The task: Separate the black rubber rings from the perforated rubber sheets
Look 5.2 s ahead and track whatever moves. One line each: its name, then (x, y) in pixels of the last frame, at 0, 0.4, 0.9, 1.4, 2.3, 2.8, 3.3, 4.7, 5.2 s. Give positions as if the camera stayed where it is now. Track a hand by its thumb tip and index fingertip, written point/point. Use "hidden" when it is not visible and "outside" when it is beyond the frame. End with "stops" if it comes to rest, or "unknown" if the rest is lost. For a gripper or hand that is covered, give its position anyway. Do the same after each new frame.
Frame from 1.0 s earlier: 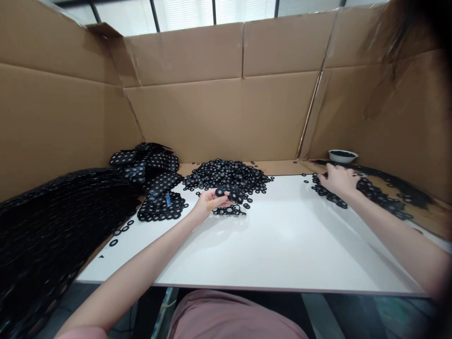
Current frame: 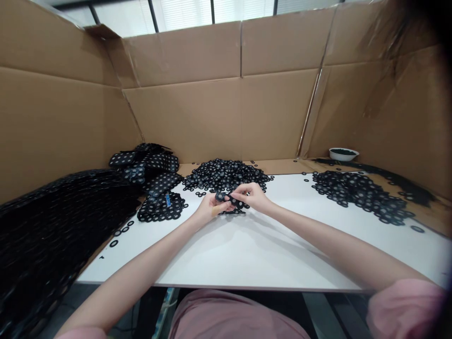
thin black rubber lattice strip: (229, 204) (229, 206) (227, 204) (227, 206) (227, 205) (226, 204) (227, 206) outside outside
left hand: (233, 203)/(232, 203) (233, 201)/(234, 204) (224, 193)/(223, 193) (228, 200)/(225, 198) (229, 199)/(224, 200) (224, 196)/(225, 197) (226, 196)/(226, 201) unknown
right hand: (230, 196)/(231, 198) (230, 200)/(230, 206) (231, 191)/(227, 185) (229, 194)/(226, 192) (240, 172)/(237, 177) (222, 191)/(220, 188) (221, 190)/(225, 198) (119, 169)/(109, 162) (104, 183)/(84, 173)

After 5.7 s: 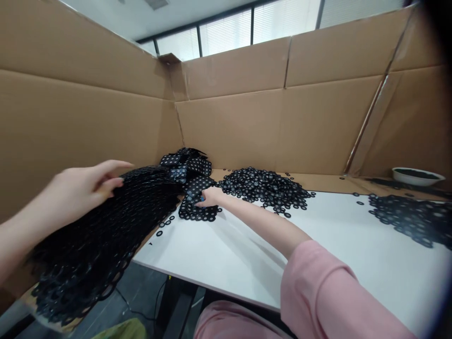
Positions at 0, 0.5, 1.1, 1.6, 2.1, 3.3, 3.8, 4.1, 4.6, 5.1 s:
black perforated rubber sheet: hidden (191, 155) (191, 152) (190, 139) (223, 155) (287, 259) stops
black perforated rubber sheet: hidden hidden hidden hidden (251, 215) (241, 211) (187, 133) (185, 143) (181, 157) (186, 155)
right hand: (198, 204)/(204, 197) (207, 209)/(209, 204) (225, 211)/(224, 209) (240, 203)/(237, 201) (241, 193)/(236, 174) (345, 265)/(321, 250) (344, 265)/(322, 251) (344, 264)/(327, 255) (342, 264)/(322, 251) (341, 263)/(327, 247)

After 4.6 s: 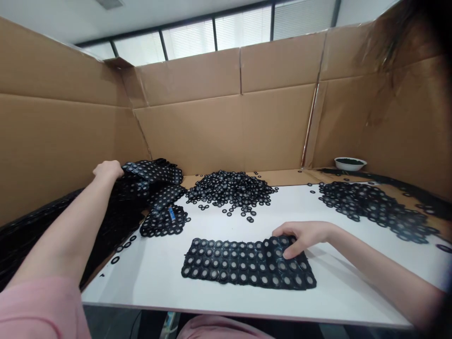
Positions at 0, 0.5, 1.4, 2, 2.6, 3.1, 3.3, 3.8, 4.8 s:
black perforated rubber sheet: (247, 263) (247, 263) (247, 263) (251, 261) (256, 259) stops
blue pen-like tool: (172, 213) (172, 213) (238, 216) (273, 233) (271, 228) (274, 226) (273, 226) (272, 227) (276, 228)
left hand: (123, 175)/(119, 174) (167, 211)/(177, 211) (238, 217)/(233, 212) (286, 248)/(287, 245) (287, 235)/(285, 236) (290, 236)/(287, 237) (290, 235)/(286, 237) (291, 237)/(285, 238) (294, 237)/(290, 234)
right hand: (288, 259)/(277, 249) (289, 258)/(281, 243) (301, 253)/(287, 237) (301, 249)/(290, 236) (302, 244)/(295, 234) (301, 243)/(295, 235) (301, 243)/(295, 235) (302, 244)/(296, 236) (304, 251)/(293, 229)

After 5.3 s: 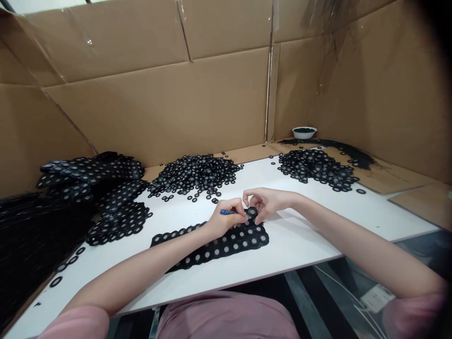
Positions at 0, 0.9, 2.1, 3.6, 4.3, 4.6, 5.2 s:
black perforated rubber sheet: (215, 245) (214, 247) (213, 245) (208, 239) stops
blue pen-like tool: (228, 213) (231, 213) (231, 219) (232, 223) (232, 222) (233, 221) (214, 207)
left hand: (248, 219)/(240, 219) (250, 223)/(241, 221) (254, 228)/(243, 228) (251, 230)/(243, 231) (253, 230)/(244, 230) (253, 229)/(244, 228) (234, 212)/(226, 211)
right hand: (257, 227)/(249, 206) (257, 228)/(252, 208) (263, 234)/(244, 211) (261, 234)/(235, 206) (262, 235)/(235, 207) (261, 233)/(236, 206) (241, 210)/(241, 210)

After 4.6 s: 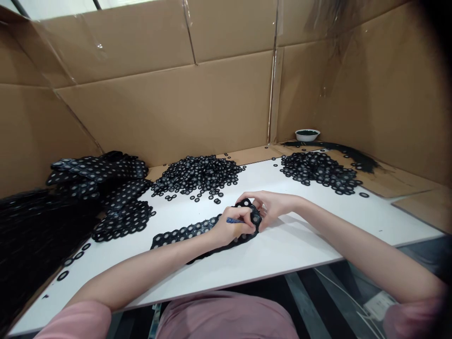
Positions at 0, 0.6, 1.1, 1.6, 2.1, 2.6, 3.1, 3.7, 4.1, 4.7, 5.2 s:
blue pen-like tool: (234, 220) (216, 207) (220, 210) (215, 211) (221, 215) (222, 216) (222, 222) stops
left hand: (255, 229)/(246, 228) (236, 212)/(228, 211) (236, 213)/(230, 216) (235, 216)/(228, 217) (240, 221)/(233, 222) (241, 222)/(235, 223) (244, 229)/(235, 229) (245, 231)/(238, 233) (245, 231)/(236, 231) stops
right hand: (262, 233)/(237, 207) (242, 210)/(242, 210) (244, 211)/(244, 211) (243, 213)/(243, 212) (246, 222)/(245, 215) (250, 232)/(246, 216) (253, 235)/(246, 216) (252, 237)/(250, 218) (254, 237)/(249, 218) (254, 237)/(250, 217) (258, 241)/(247, 215)

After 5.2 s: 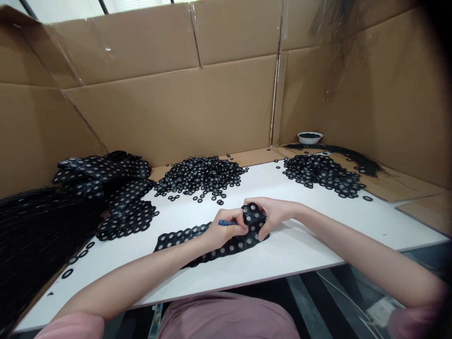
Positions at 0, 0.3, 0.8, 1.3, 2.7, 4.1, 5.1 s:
blue pen-like tool: (227, 223) (223, 223) (228, 227) (221, 218) (217, 214) (218, 227) (221, 234)
left hand: (250, 230)/(241, 230) (249, 235)/(239, 231) (251, 237)/(243, 236) (245, 233)/(235, 228) (235, 220)/(230, 221) (239, 235)/(234, 234) (240, 239)/(234, 242)
right hand: (263, 242)/(251, 215) (263, 242)/(250, 215) (264, 242)/(249, 215) (265, 243)/(249, 215) (244, 227)/(241, 219) (250, 243)/(244, 222) (251, 245)/(243, 222)

